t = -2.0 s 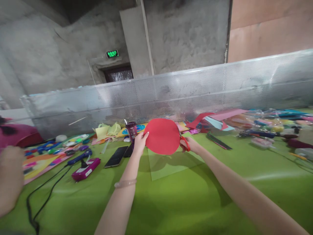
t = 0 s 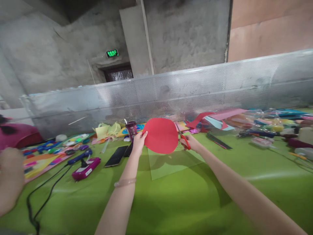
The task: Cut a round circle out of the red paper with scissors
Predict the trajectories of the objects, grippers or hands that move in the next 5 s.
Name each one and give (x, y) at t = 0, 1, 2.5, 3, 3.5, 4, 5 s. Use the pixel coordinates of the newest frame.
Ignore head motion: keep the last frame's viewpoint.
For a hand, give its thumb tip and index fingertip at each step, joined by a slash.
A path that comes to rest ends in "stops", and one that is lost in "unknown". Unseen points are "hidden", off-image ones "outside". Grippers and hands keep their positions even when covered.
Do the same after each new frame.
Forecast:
red paper circle: (161, 136) (169, 162) (163, 136) stops
left hand: (148, 131)/(148, 132) (161, 144)/(163, 144) (151, 131)/(150, 131) stops

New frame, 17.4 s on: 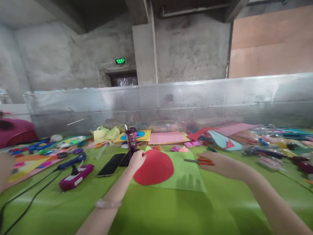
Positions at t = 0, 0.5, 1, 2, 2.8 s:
red paper circle: (154, 167) (153, 166) (153, 161) (163, 142) (165, 140)
left hand: (145, 154)/(147, 156) (144, 153)/(145, 155) (145, 147)/(147, 147) (153, 141)/(153, 139) (151, 141)/(152, 141)

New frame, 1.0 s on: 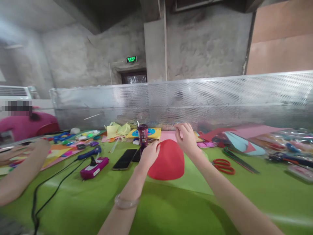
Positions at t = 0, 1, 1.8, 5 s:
red paper circle: (166, 161) (176, 142) (179, 139) (175, 144)
red-handled scissors: (218, 165) (218, 165) (218, 165) (211, 147)
left hand: (159, 145)/(161, 146) (166, 140)/(166, 138) (165, 140)/(165, 140) (164, 138)/(163, 138)
right hand: (178, 132)/(172, 131) (191, 136)/(188, 137) (192, 136)/(192, 135) (213, 152)/(213, 147)

